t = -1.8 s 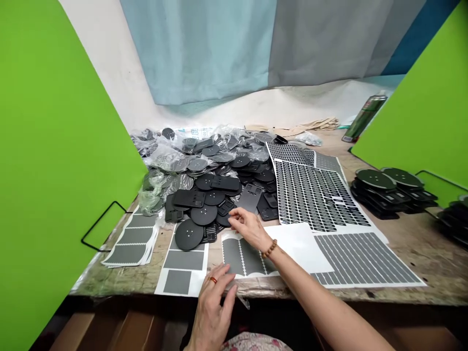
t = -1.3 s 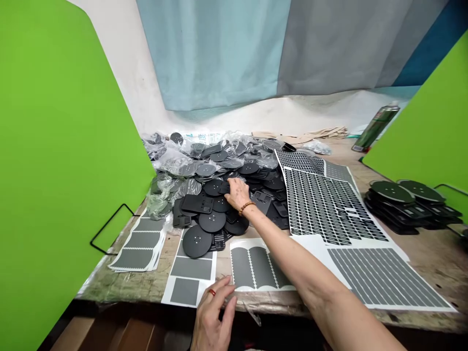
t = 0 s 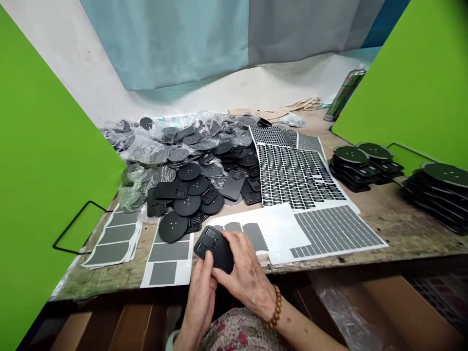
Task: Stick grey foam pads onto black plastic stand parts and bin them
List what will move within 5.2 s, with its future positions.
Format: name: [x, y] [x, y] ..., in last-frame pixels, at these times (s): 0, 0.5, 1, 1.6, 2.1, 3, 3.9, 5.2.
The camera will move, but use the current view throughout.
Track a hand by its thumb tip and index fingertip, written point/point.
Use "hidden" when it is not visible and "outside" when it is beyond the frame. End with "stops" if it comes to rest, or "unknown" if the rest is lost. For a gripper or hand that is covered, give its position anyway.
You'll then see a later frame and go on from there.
black plastic stand part with round disc: [214, 249] [228, 261] [244, 278] [235, 257] [234, 255] [228, 255] [226, 255] [225, 252]
left hand: [207, 252]/[213, 243] [212, 253]/[216, 249] [232, 267]/[233, 258] [233, 260]/[227, 246] [235, 259]/[227, 239] [213, 253]/[215, 246] [216, 250]/[218, 244] [228, 258]/[223, 243]
right hand: [218, 265]/[220, 234] [242, 283]/[232, 240] [292, 225]/[283, 217] [326, 201]/[322, 201] [322, 202]/[327, 203] [244, 264]/[251, 272] [241, 263]/[243, 270] [239, 260]/[238, 266]

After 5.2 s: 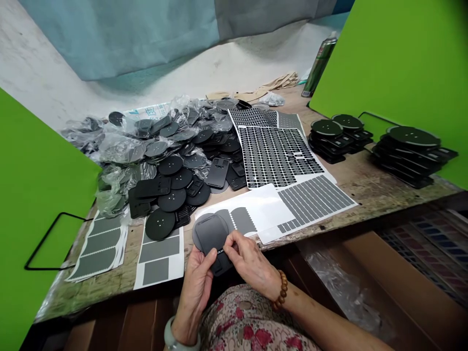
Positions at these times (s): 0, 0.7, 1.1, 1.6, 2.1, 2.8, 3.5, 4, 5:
black plastic stand part with round disc: [213, 241] [211, 242] [211, 242] [209, 243] [205, 254] [136, 261] [138, 262] [139, 261] [177, 262]
small black label with white lettering: [219, 252] [218, 250] [218, 250] [213, 257] [208, 265] [140, 269] [142, 268] [142, 268] [182, 275]
left hand: [216, 245]/[211, 232] [215, 246]/[208, 228] [215, 246]/[206, 227] [216, 250]/[205, 233] [198, 246]/[199, 236] [123, 260]/[126, 248] [127, 260]/[130, 250] [127, 260]/[129, 250] [171, 253]/[168, 242]
right hand: [228, 246]/[228, 252] [228, 240]/[229, 245] [223, 243]/[228, 240] [222, 250]/[226, 237] [222, 248]/[224, 239] [171, 260]/[171, 265] [172, 258]/[169, 261] [172, 258]/[169, 261] [212, 233]/[217, 239]

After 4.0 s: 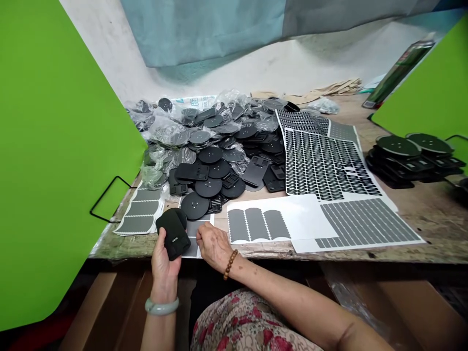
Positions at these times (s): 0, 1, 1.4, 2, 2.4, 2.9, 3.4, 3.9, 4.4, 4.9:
black plastic stand part with round disc: [173, 233] [214, 243] [243, 259] stops
small black label with white lettering: [175, 240] [218, 256] [247, 273] [249, 271] [248, 271] [247, 271] stops
thin grey foam strip: hidden [243, 226] [243, 232] [240, 233] [239, 233] stops
left hand: [165, 229]/[167, 220] [212, 233]/[206, 223] [237, 240]/[228, 233] [238, 239]/[229, 229] [237, 239]/[228, 230] [236, 239]/[227, 230] [237, 239]/[228, 230] [227, 234]/[225, 230] stops
right hand: [202, 239]/[199, 241] [255, 224]/[257, 232] [253, 228]/[257, 237] [249, 230]/[251, 238] [248, 230]/[251, 238] [249, 231]/[251, 239] [248, 231]/[250, 238] [247, 231]/[249, 238] [249, 231]/[249, 237] [248, 231]/[249, 232]

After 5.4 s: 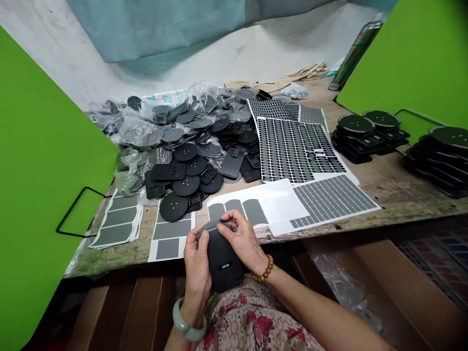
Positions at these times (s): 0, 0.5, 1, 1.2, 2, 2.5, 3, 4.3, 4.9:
black plastic stand part with round disc: [222, 255] [225, 259] [237, 270] [229, 261] [225, 239] [222, 239] [222, 239] [224, 239] [280, 218]
sheet of narrow grey foam strips: [330, 199] [330, 199] [330, 199] [330, 199] [330, 199] [322, 203] [337, 202] [289, 185] [291, 185]
small black label with white lettering: [226, 265] [228, 269] [239, 281] [233, 268] hidden hidden hidden hidden hidden
thin grey foam strip: [213, 228] [216, 228] [227, 235] [217, 228] hidden hidden hidden hidden hidden
left hand: [207, 229]/[204, 229] [211, 229]/[208, 228] [221, 236]/[218, 233] [210, 234]/[207, 232] [218, 227]/[225, 219] [210, 224]/[224, 216] [213, 223]/[224, 216] [216, 223]/[223, 215] [276, 202]/[283, 201]
right hand: [219, 225]/[222, 221] [224, 226]/[229, 219] [238, 233]/[240, 225] [241, 249]/[241, 234] [261, 254]/[251, 231] [312, 191]/[310, 180] [327, 186]/[335, 184] [329, 203]/[324, 203] [332, 216]/[327, 219]

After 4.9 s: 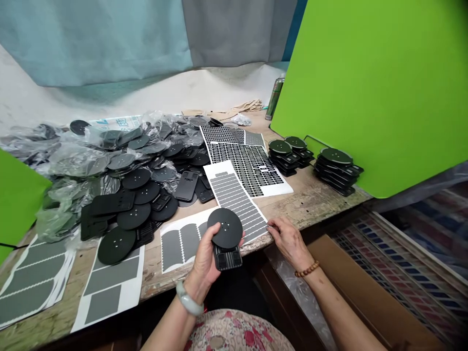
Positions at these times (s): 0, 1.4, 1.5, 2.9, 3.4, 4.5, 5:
black plastic stand part with round disc: [226, 237] [230, 235] [228, 234] [153, 260] stops
narrow grey foam pad: hidden [275, 233] [276, 235] [178, 251] stops
left hand: [221, 222]/[229, 219] [224, 221]/[227, 219] [221, 221]/[226, 218] [149, 257]/[149, 241] [150, 257]/[150, 242] [152, 261]/[151, 247] [151, 258]/[151, 242]
right hand: [271, 226]/[268, 230] [282, 228]/[285, 231] [280, 230]/[284, 232] [182, 249]/[185, 252] [182, 248]/[184, 251] [185, 248]/[186, 252] [186, 245]/[190, 242]

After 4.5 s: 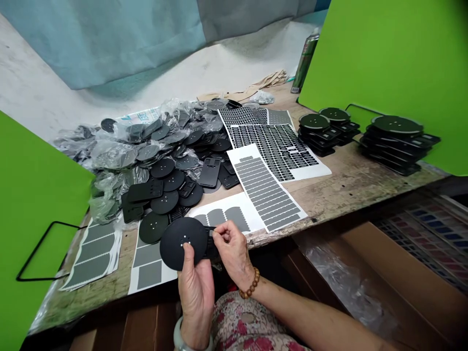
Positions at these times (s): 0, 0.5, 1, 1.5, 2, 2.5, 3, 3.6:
black plastic stand part with round disc: [189, 244] [189, 243] [192, 243] [218, 251] [240, 230] [247, 230] [247, 231] [243, 230]
narrow grey foam pad: [211, 234] [211, 234] [215, 234] [239, 236] [256, 218] [261, 218] [261, 218] [257, 215]
left hand: [186, 242]/[183, 230] [185, 240]/[183, 225] [188, 240]/[186, 226] [213, 244]/[208, 233] [233, 227]/[229, 219] [243, 225]/[240, 220] [243, 226]/[240, 221] [236, 227]/[230, 218]
right hand: [215, 231]/[216, 236] [216, 229]/[219, 226] [217, 234]/[218, 227] [238, 235]/[240, 231] [304, 218]/[299, 217] [303, 217]/[300, 220] [303, 218]/[302, 220] [303, 224]/[306, 221]

